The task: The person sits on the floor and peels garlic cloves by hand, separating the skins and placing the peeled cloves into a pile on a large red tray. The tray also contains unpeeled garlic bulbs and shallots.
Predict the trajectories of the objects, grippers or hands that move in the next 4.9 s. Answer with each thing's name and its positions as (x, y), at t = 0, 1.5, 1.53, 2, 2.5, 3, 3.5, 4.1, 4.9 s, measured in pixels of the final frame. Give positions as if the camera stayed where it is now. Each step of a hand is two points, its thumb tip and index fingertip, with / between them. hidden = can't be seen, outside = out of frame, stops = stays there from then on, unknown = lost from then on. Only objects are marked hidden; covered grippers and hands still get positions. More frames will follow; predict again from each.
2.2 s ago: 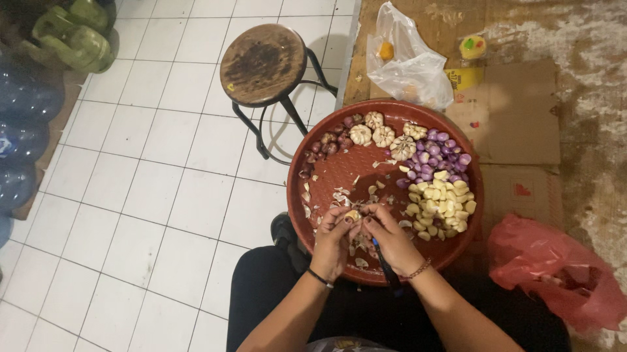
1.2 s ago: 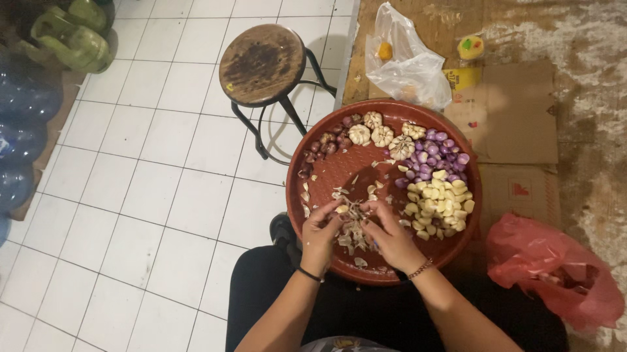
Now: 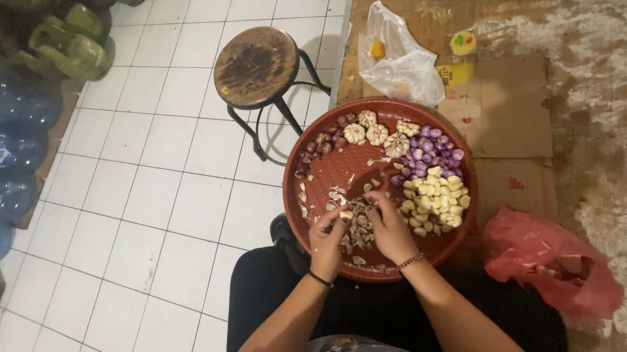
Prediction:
left hand: (344, 218)/(347, 207) (343, 219)/(342, 203) (343, 220)/(342, 203) (346, 221)/(346, 206) (343, 217)/(342, 209) (340, 219)/(341, 211) (327, 213)/(334, 204) (335, 214)/(336, 204) (344, 216)/(340, 205)
right hand: (369, 208)/(366, 195) (356, 230)/(348, 213) (356, 230)/(348, 213) (357, 227)/(351, 213) (360, 225)/(353, 209) (359, 227)/(352, 215) (369, 217)/(366, 206) (354, 224)/(348, 212) (356, 225)/(350, 210)

